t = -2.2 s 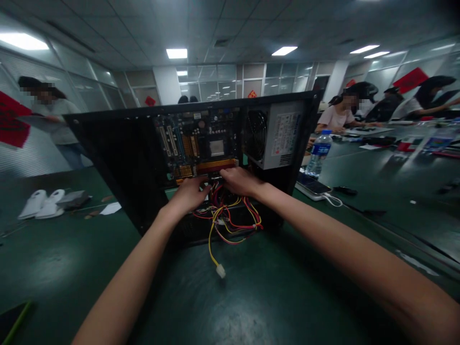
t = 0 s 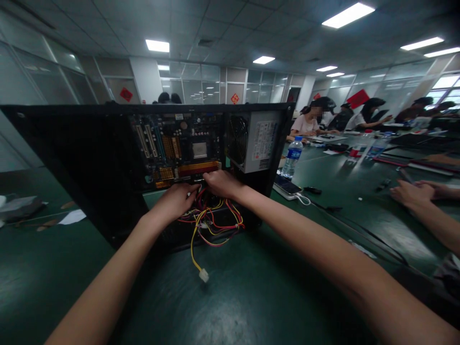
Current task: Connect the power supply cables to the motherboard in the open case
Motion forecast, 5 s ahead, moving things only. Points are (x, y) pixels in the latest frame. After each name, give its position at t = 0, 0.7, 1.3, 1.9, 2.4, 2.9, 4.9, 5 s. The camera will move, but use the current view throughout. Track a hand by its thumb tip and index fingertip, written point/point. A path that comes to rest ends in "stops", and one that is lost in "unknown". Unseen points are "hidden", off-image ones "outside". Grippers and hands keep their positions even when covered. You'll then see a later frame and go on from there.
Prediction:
multicolored power supply cable bundle: (208, 202) (207, 203) (208, 200) (207, 202) (208, 202) (213, 207) (221, 213) (220, 212)
left hand: (196, 192)/(203, 190) (198, 194)/(203, 190) (198, 193)/(201, 188) (200, 194)/(202, 186) (201, 195)/(204, 190) (207, 190)/(207, 187) (207, 194)/(207, 199) (208, 194)/(207, 199)
right hand: (209, 183)/(207, 182) (209, 186)/(206, 183) (212, 182)/(208, 183) (213, 182)/(211, 186) (216, 182)/(213, 184) (209, 182)/(207, 182) (221, 206)/(222, 205) unknown

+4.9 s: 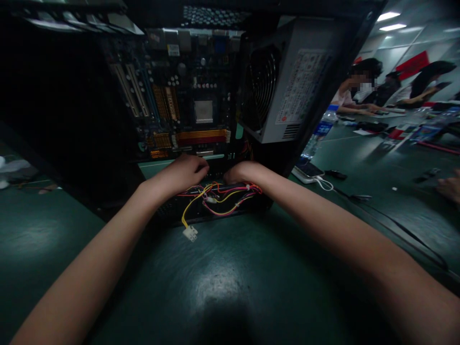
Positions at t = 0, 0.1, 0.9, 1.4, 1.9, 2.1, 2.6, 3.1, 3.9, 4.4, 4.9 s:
multicolored power supply cable bundle: (223, 191) (222, 190) (218, 183) (222, 172) (221, 174) (222, 169) (216, 173) (208, 172) (205, 171) stops
left hand: (208, 169)/(208, 174) (209, 169)/(208, 174) (209, 163)/(209, 152) (206, 156)/(208, 138) (209, 158)/(209, 153) (212, 156)/(209, 159) (197, 163)/(206, 161) (203, 154)/(203, 143) (197, 148)/(196, 139) (201, 147)/(207, 139) (194, 146)/(200, 142)

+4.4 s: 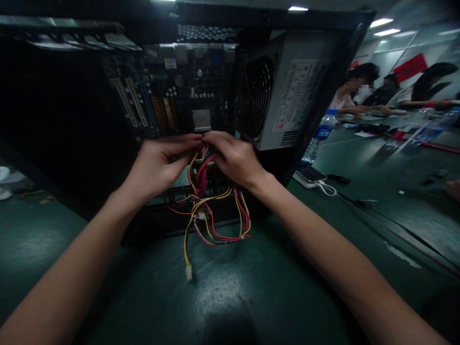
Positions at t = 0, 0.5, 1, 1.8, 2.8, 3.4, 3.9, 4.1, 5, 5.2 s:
multicolored power supply cable bundle: (203, 176) (204, 176) (206, 185) (205, 187) (203, 187) stops
left hand: (199, 156)/(206, 148) (193, 155)/(199, 150) (195, 171)/(202, 168) (197, 174)/(200, 168) (193, 168)/(200, 166) stops
right hand: (212, 150)/(197, 143) (212, 156)/(203, 151) (216, 165)/(212, 165) (216, 169)/(211, 168) (214, 168)/(210, 166) (213, 168)/(209, 165) (213, 169)/(211, 167) stops

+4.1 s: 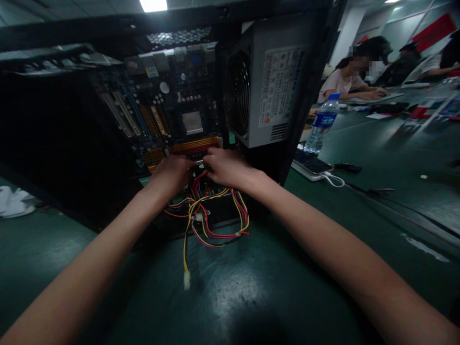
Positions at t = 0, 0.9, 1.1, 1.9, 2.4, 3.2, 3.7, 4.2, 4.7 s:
right hand: (209, 171)/(207, 168) (209, 172)/(208, 170) (209, 173)/(208, 170) (208, 168)/(205, 170) (204, 164)/(199, 163) (203, 164)/(200, 163) (203, 164)/(200, 163) (207, 164)/(205, 160) (206, 164)/(206, 162)

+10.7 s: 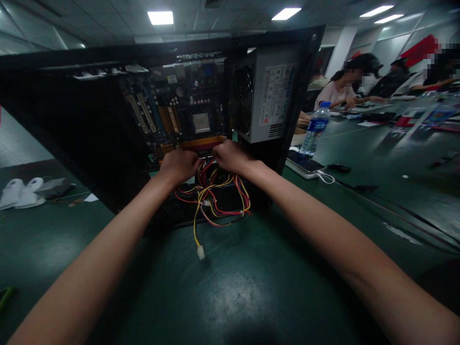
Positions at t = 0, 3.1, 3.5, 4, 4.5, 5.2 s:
multicolored power supply cable bundle: (209, 176) (222, 190) (220, 187) (219, 176) (191, 166) (201, 136)
left hand: (199, 160)/(195, 162) (214, 172)/(215, 175) (212, 171)/(214, 175) (217, 157)/(211, 168) (150, 102)/(176, 152) (190, 128)/(193, 149)

